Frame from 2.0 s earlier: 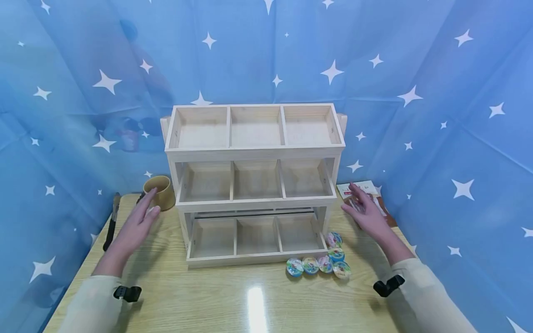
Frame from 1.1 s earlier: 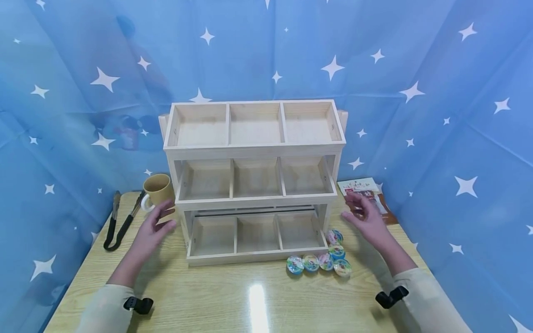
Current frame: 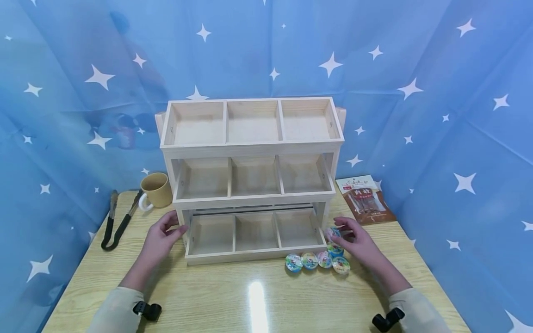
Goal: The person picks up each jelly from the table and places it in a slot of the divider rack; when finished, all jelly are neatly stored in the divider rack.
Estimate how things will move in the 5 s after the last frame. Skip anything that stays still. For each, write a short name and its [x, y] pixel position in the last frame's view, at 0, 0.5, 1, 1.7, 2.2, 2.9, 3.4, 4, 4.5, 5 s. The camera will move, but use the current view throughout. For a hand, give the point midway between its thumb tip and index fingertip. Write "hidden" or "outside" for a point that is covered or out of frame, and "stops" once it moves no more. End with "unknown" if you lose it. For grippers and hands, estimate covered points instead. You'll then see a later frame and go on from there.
pink-lidded jelly cup: [333, 234] [333, 234] [334, 233] [338, 229] [338, 229] [299, 234] [273, 234] [244, 233] [218, 235] [205, 238]
right hand: [340, 228] [334, 231] [333, 232] [339, 227] [341, 228] [301, 236] [275, 236] [246, 235] [220, 239] [206, 241]

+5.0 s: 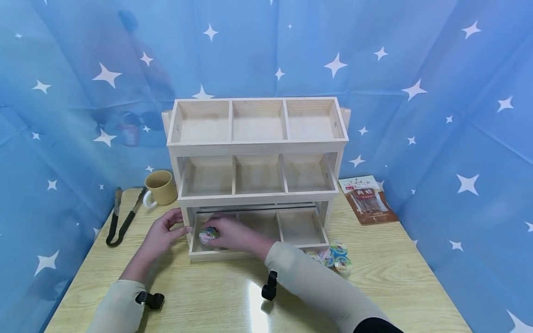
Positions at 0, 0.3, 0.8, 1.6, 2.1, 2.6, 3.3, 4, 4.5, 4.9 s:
right hand: [209, 238] [208, 240] [208, 240] [223, 237] [267, 248] [315, 246] [342, 243] [339, 247] [341, 245] [343, 239]

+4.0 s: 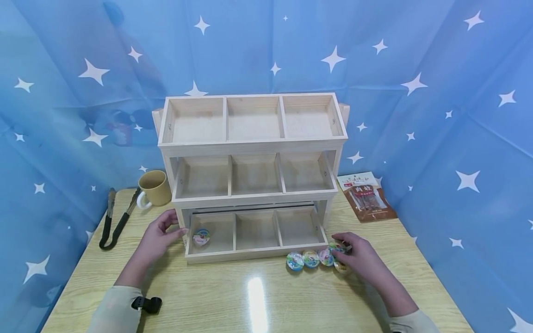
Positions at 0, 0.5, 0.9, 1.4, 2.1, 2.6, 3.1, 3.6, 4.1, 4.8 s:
yellow-green-lidded jelly cup: [337, 249] [338, 248] [340, 242] [333, 234] [290, 233] [266, 231] [241, 233] [223, 234] [221, 237] [221, 237]
right hand: [339, 246] [340, 243] [342, 238] [335, 233] [293, 234] [268, 232] [244, 234] [226, 236] [223, 239] [223, 241]

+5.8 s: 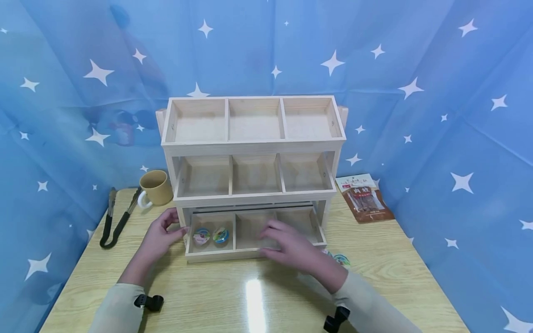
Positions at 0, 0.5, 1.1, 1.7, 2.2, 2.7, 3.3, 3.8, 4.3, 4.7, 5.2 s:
orange-lidded jelly cup: [341, 261] [341, 261] [341, 261] [341, 260] [340, 250] [310, 241] [275, 230] [255, 229] [246, 231] stops
right hand: [265, 247] [314, 248] [339, 260] [344, 261] [342, 252] [311, 244] [276, 234] [257, 232] [247, 234] stops

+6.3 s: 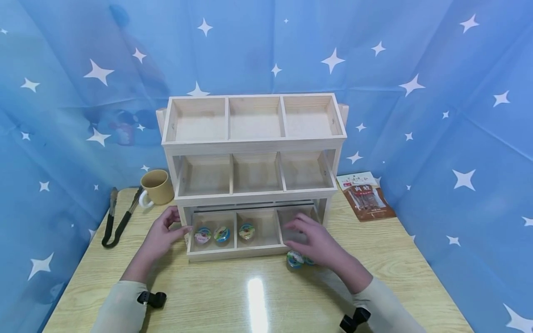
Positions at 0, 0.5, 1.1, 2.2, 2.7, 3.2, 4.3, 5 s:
pink-lidded jelly cup: hidden hidden [326, 255] [326, 256] [327, 252] [316, 244] [274, 229] [264, 229]
right hand: [291, 237] [318, 245] [328, 256] [329, 259] [332, 255] [321, 247] [278, 230] [268, 232]

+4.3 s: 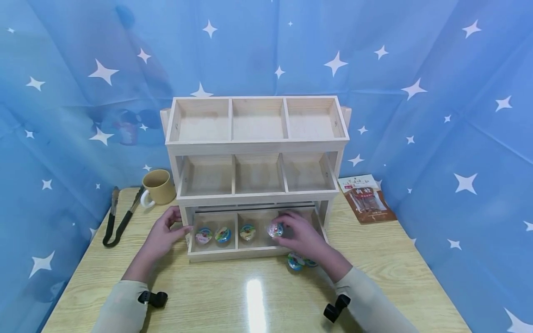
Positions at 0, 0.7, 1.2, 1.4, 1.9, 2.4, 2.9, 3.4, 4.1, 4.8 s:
pink-lidded jelly cup: [276, 230] [265, 231] stops
right hand: [279, 232] [269, 233] [269, 234] [270, 235] [270, 235] [286, 235] [309, 251] [319, 261] stops

